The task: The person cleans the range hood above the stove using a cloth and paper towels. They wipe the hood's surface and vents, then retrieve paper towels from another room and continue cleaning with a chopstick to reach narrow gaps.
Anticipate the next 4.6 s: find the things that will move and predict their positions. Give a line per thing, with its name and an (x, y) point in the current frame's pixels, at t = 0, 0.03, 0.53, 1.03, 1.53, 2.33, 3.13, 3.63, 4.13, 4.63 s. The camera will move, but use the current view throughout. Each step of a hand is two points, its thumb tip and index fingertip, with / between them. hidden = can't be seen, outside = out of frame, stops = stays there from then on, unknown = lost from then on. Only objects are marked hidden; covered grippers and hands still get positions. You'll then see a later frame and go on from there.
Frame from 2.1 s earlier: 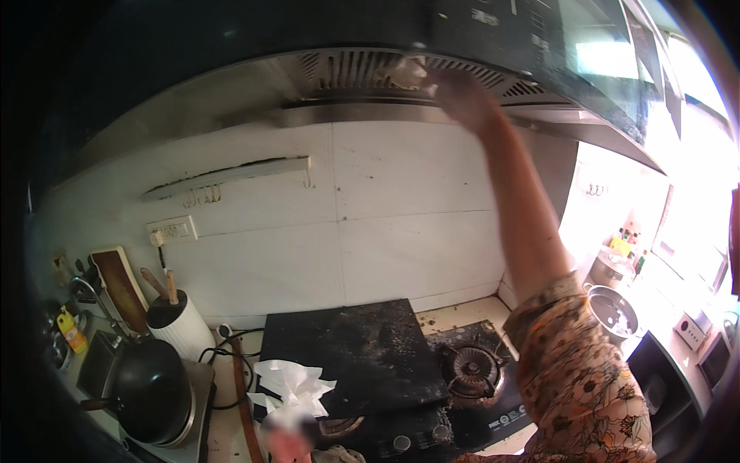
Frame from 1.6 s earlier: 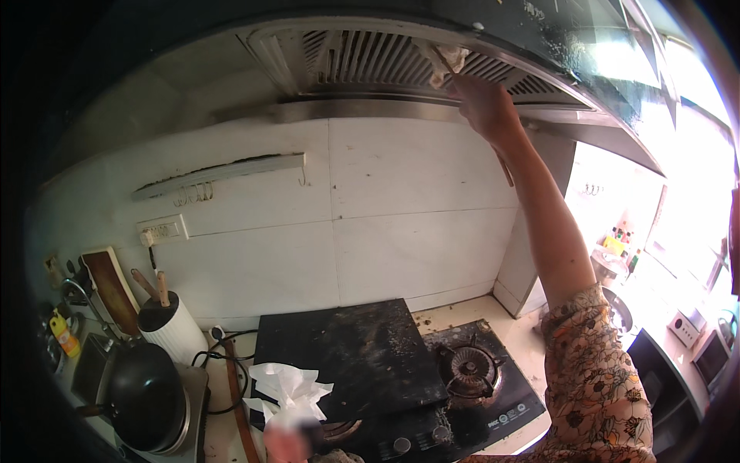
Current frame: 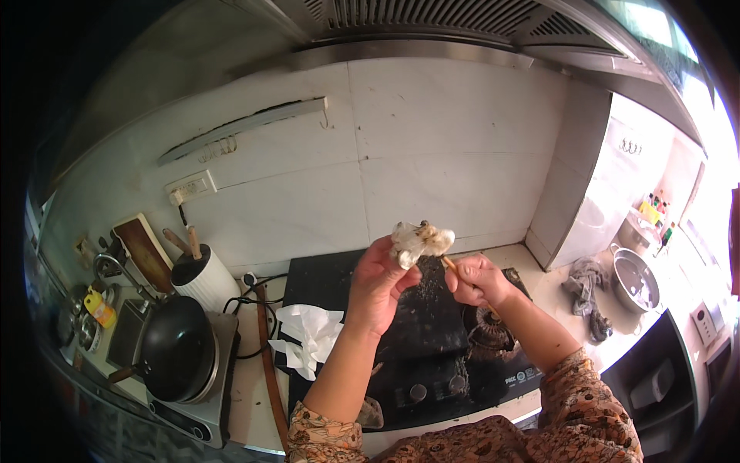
crumpled grease-stained paper towel: (419, 242) (413, 251) (402, 274) (404, 280) (396, 266) (388, 246) outside (417, 23) (435, 113) outside
wooden chopstick: (449, 264) (446, 274) (437, 279) (436, 287) (463, 324) hidden (502, 101) stops
left hand: (405, 258)/(404, 240) (403, 260)/(401, 243) (387, 279)/(387, 272) (384, 274)/(396, 262) (399, 265)/(406, 245) (380, 248)/(390, 243) (338, 326)/(335, 317) (331, 328)/(327, 319) (338, 338)/(334, 327) (343, 339)/(341, 329)
right hand: (461, 263)/(452, 289) (460, 269)/(451, 293) (443, 289)/(444, 284) (440, 297)/(444, 288) (437, 291)/(428, 258) (413, 266)/(400, 241) outside (430, 23)/(428, 26) (453, 134)/(452, 118) (445, 2)/(443, 6)

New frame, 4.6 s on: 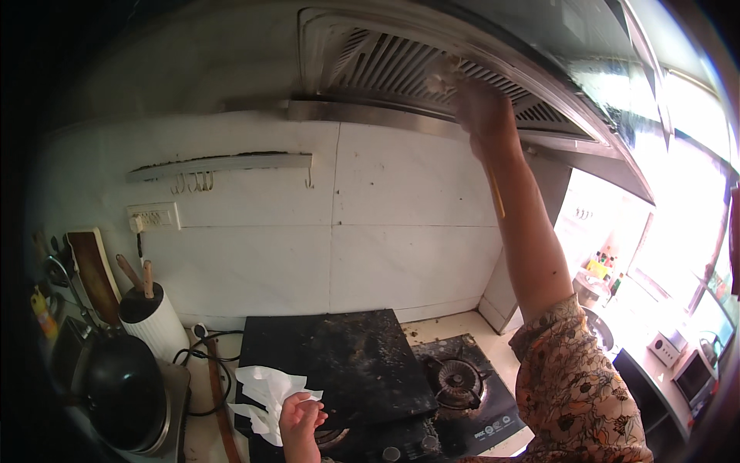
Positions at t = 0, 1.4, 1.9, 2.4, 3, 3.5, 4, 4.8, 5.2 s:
crumpled grease-stained paper towel: (443, 76) (395, 290) (397, 275) (457, 142) (435, 112) (419, 92) (423, 143) hidden hidden
wooden chopstick: (491, 179) hidden (452, 326) (499, 226) (487, 154) (458, 115) (461, 186) (483, 174) (497, 167)
left hand: (316, 406)/(310, 395) (399, 311)/(388, 292) (396, 284)/(398, 274) (362, 311)/(356, 300) (267, 404)/(266, 398) (276, 399)/(275, 392) (271, 416)/(270, 409) (256, 434)/(255, 428) (273, 432)/(273, 426)
right hand: (458, 82)/(454, 86) (410, 310)/(416, 294) (437, 320)/(433, 286) (467, 166)/(464, 153) (478, 93)/(465, 85) (432, 88)/(422, 91) (431, 143)/(426, 139) (419, 97)/(417, 95) (472, 109)/(461, 101)

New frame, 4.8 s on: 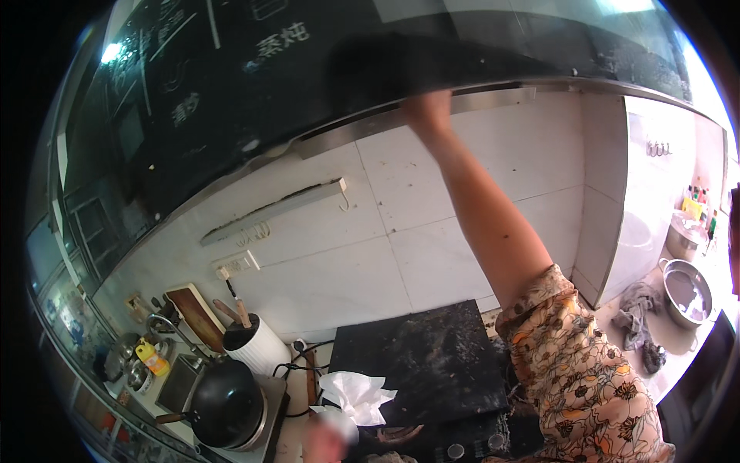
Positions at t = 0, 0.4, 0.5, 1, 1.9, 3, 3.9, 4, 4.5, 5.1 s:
crumpled grease-stained paper towel: hidden hidden hidden (421, 109) (423, 81) (427, 60) (390, 295) (391, 317) (401, 319) (443, 335)
wooden chopstick: (501, 146) (507, 135) (505, 132) (499, 125) (509, 61) (525, 83) (463, 282) (472, 312) (547, 324) (511, 305)
left hand: (327, 429)/(327, 424) (340, 428)/(341, 422) (347, 428)/(347, 423) (339, 436)/(338, 433) (343, 435)/(342, 431) (345, 440)/(347, 436) (403, 376)/(391, 357) (411, 351)/(409, 331) (406, 332)/(405, 322) (416, 350)/(410, 346)
right hand: (406, 86)/(404, 85) (445, 81)/(432, 77) (440, 72)/(427, 69) (449, 102)/(433, 103) (451, 47)/(435, 53) (446, 50)/(441, 47) (444, 256)/(423, 282) (444, 292)/(421, 311) (515, 309)/(503, 318) (473, 316)/(480, 324)

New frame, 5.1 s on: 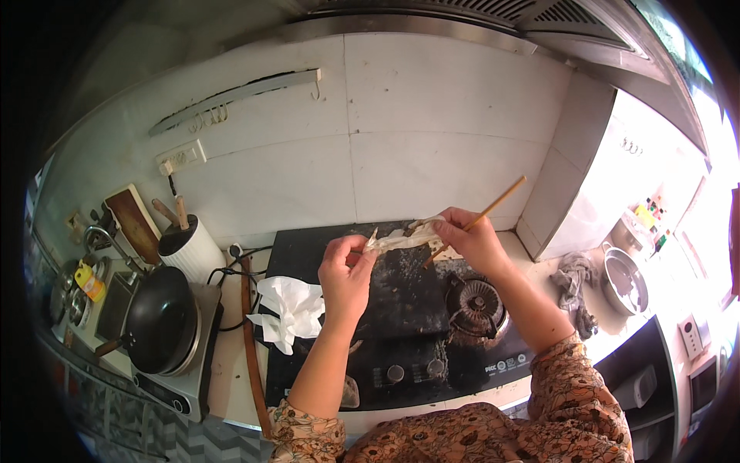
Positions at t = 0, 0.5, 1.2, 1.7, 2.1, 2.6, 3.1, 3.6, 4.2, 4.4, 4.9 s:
crumpled grease-stained paper towel: (404, 237) (401, 232) (415, 260) (445, 130) outside outside outside (402, 0) (413, 91) (390, 145) (365, 195)
wooden chopstick: (476, 220) (431, 314) (501, 237) (535, 246) (476, 59) (449, 56) (481, 66) (458, 44) (479, 97) (459, 132) (443, 268)
left hand: (372, 250)/(366, 246) (384, 246)/(382, 241) (393, 246)/(390, 237) (370, 248)/(372, 247) (331, 295)/(328, 292) (324, 290)/(322, 290) (314, 294)/(313, 293) (302, 304)/(301, 302) (339, 285)/(338, 282) (362, 221)/(357, 201) (373, 214)/(372, 198)
right hand: (437, 223)/(442, 233) (415, 268)/(400, 247) (448, 232)/(428, 230) (476, 160)/(462, 144) outside outside outside outside/(416, 4) (441, 81)/(435, 89) (428, 124)/(423, 135) (389, 233)/(389, 210)

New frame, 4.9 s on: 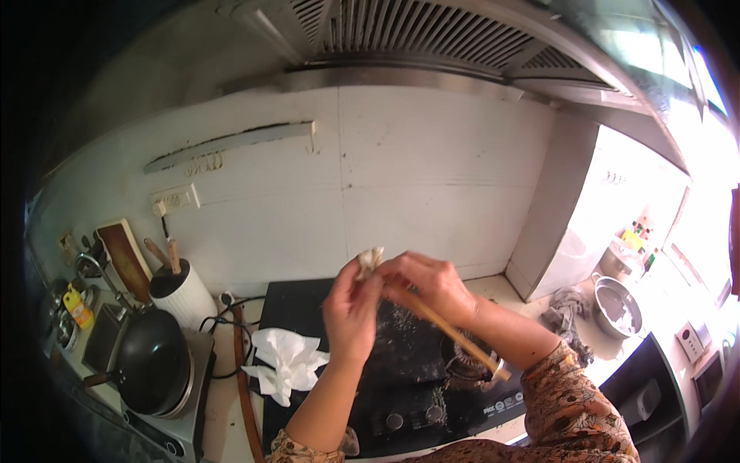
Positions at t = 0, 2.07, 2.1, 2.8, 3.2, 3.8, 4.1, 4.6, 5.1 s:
crumpled grease-stained paper towel: (370, 262) (401, 60) (401, 97) hidden hidden (455, 369) stops
wooden chopstick: (445, 328) hidden hidden (458, 332) stops
white paper towel sheet: hidden hidden hidden (290, 357) (331, 337) (423, 13) (397, 45) (394, 27) (389, 44)
left hand: (372, 274)/(370, 258) (302, 354)/(294, 342) (302, 355)/(294, 343) (283, 365)/(266, 350) (331, 347)/(322, 327) (314, 367)/(301, 352) (313, 364)/(301, 350) (299, 371)/(285, 358) (302, 368)/(290, 355)
right hand: (389, 293)/(388, 270) (412, 74)/(409, 78) (413, 97)/(411, 102) (463, 344)/(472, 333) (348, 354)/(336, 329) (437, 19)/(443, 10) (416, 47)/(413, 36) (421, 19)/(435, 20) (410, 29)/(416, 33)

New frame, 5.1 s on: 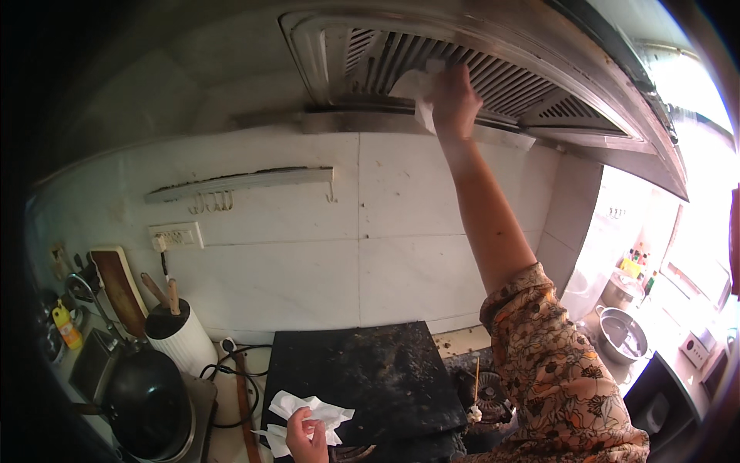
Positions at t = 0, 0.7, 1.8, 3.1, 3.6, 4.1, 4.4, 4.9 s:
white paper towel sheet: (419, 89) (438, 111) (422, 92) (372, 98) (368, 106) (353, 131) (453, 115) (411, 88)
left hand: (320, 423)/(305, 409) (321, 436)/(310, 426) (323, 437)/(315, 429) (312, 450)/(307, 445) (314, 449)/(309, 444) (310, 454)/(304, 448) stops
right hand: (440, 75)/(445, 79) (459, 125)/(448, 118) (436, 94)/(444, 83) (395, 85)/(401, 89) (393, 87)/(396, 94) (384, 108)/(386, 111) (460, 105)/(466, 107) (422, 83)/(433, 83)

